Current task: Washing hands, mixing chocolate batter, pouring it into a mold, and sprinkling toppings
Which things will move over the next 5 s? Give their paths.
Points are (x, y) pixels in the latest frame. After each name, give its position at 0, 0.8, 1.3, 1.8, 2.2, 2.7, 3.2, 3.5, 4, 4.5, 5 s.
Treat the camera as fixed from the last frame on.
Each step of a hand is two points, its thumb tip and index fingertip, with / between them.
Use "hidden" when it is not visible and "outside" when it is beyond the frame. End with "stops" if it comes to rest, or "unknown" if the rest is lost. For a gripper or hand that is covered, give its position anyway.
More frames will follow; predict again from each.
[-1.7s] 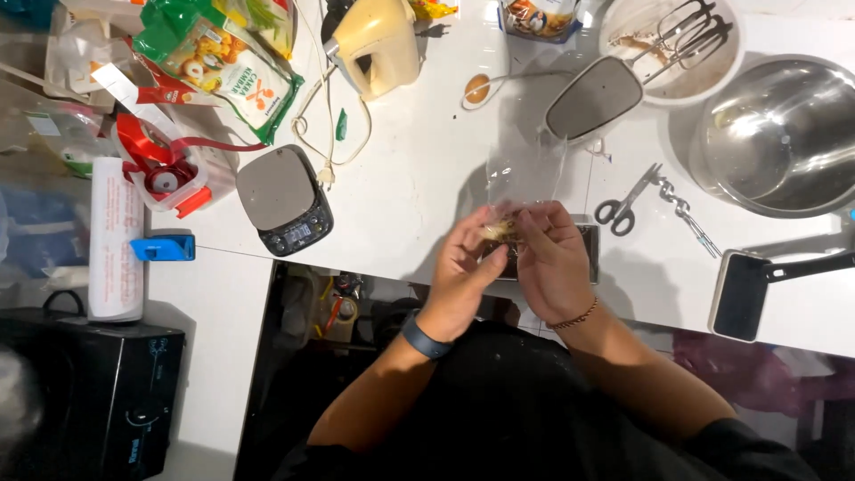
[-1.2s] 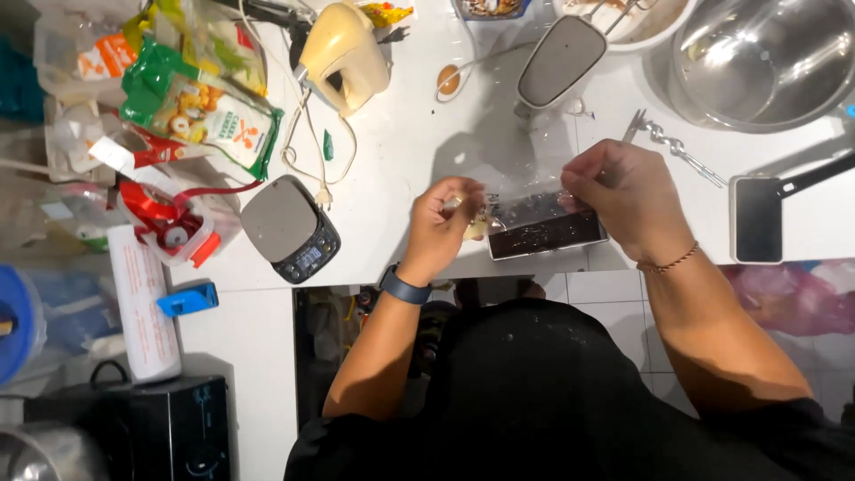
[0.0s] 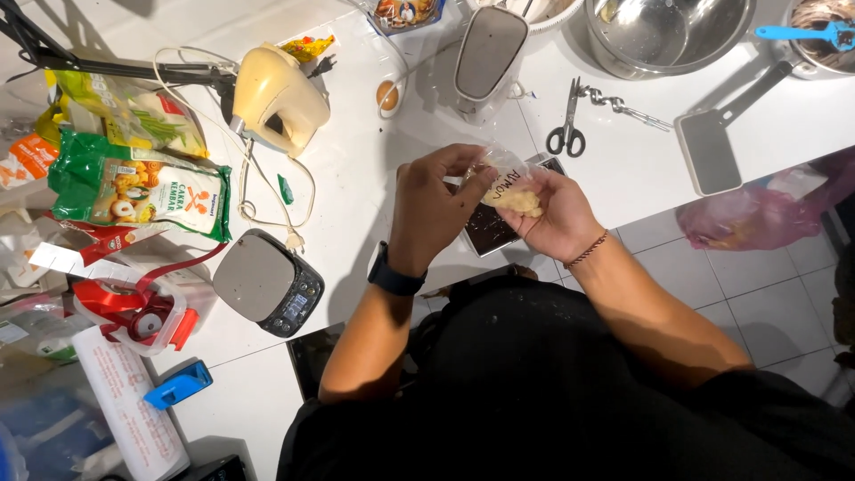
clear plastic bag of sliced almonds: (502, 179) (464, 194) (446, 208) (448, 209) (458, 206) (372, 357) (340, 403) (324, 390) (324, 389) (325, 386) (323, 377)
handful of sliced almonds: (518, 202) (515, 204) (496, 219) (493, 220) (526, 203) (518, 209) (509, 211) (505, 217) (500, 219) stops
left hand: (492, 169)/(484, 153) (420, 194)/(425, 182) (462, 222)/(451, 208) (471, 220)/(454, 209) (480, 209)/(462, 201) (398, 344)/(375, 353) (362, 398)/(343, 407) (346, 388)/(327, 394) (346, 385)/(327, 393) (349, 382)/(328, 389) (347, 372)/(327, 379)
right hand: (530, 168)/(520, 180) (523, 179)/(508, 185) (496, 194)/(490, 201) (492, 199)/(487, 205) (513, 183)/(503, 193) (503, 193)/(493, 205) (496, 202)/(491, 205) (490, 207)/(488, 208) (496, 209)/(490, 204) (503, 209)/(496, 202) (520, 204)/(511, 195)

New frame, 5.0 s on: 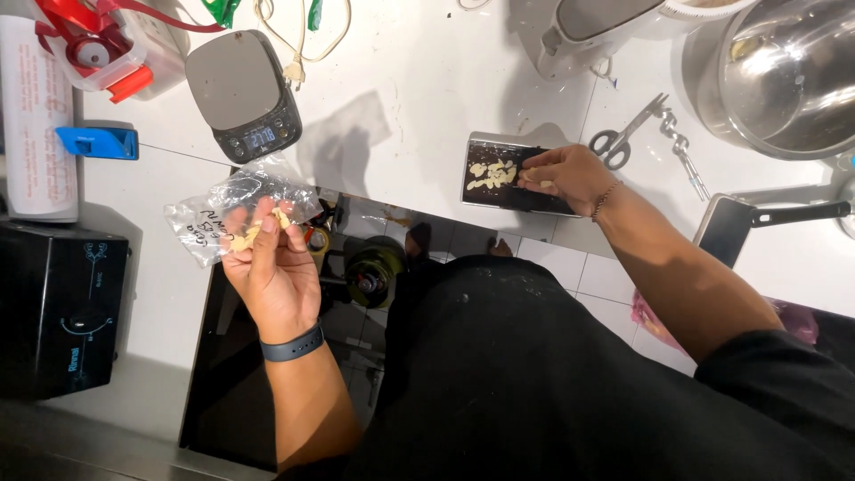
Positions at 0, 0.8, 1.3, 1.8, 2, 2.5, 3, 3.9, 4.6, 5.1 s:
clear plastic bag of sliced almonds: (240, 210) (263, 189) (268, 169) (280, 132) (290, 115) (362, 87) (512, 109) (537, 134) (459, 93) (397, 96)
left hand: (268, 220)/(244, 214) (287, 199)/(264, 192) (293, 183)/(269, 175) (305, 150)/(283, 138) (312, 136)/(291, 123) (396, 113)/(378, 95) (530, 123)/(517, 112) (531, 138)/(525, 153) (457, 97)/(466, 104) (394, 99)/(400, 108)
right hand: (530, 175)/(528, 163) (553, 182)/(547, 172) (544, 180)/(534, 174) (559, 182)/(554, 176) (565, 184)/(560, 177) (570, 181)/(565, 176) (570, 140)/(528, 138) (551, 147)/(541, 150) (600, 176)/(586, 171) (579, 190)/(577, 184)

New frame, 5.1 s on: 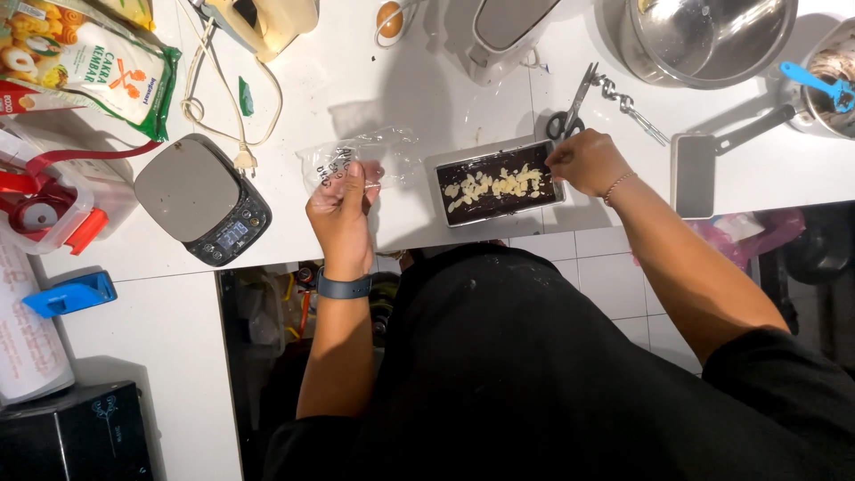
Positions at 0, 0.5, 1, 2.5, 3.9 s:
clear plastic bag of sliced almonds: (358, 158) (337, 167) (315, 186) (332, 185) (492, 154)
left hand: (357, 162)/(364, 167) (335, 172)/(343, 173) (314, 190)/(321, 189) (334, 192)/(343, 192) (491, 162)/(485, 180)
right hand: (552, 175)/(548, 170) (527, 182)/(519, 175) (489, 187)/(484, 186) (518, 188)/(515, 188) (549, 145)/(509, 161)

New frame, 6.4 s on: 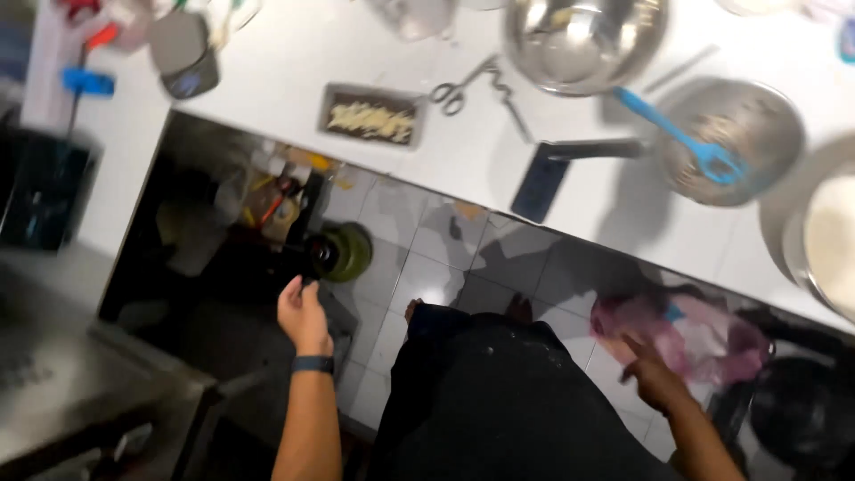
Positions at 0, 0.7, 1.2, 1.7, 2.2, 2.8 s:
metal loaf pan of chocolate batter: (371, 118) (371, 118) (362, 123) (354, 129) (318, 146) (342, 112)
handful of sliced almonds: (370, 120) (370, 120) (354, 123) (339, 127) (307, 134) (325, 108)
left hand: (312, 287)/(297, 279) (237, 480)/(226, 476) outside (242, 469)/(236, 465) (249, 360)/(252, 351) (234, 207)/(240, 203)

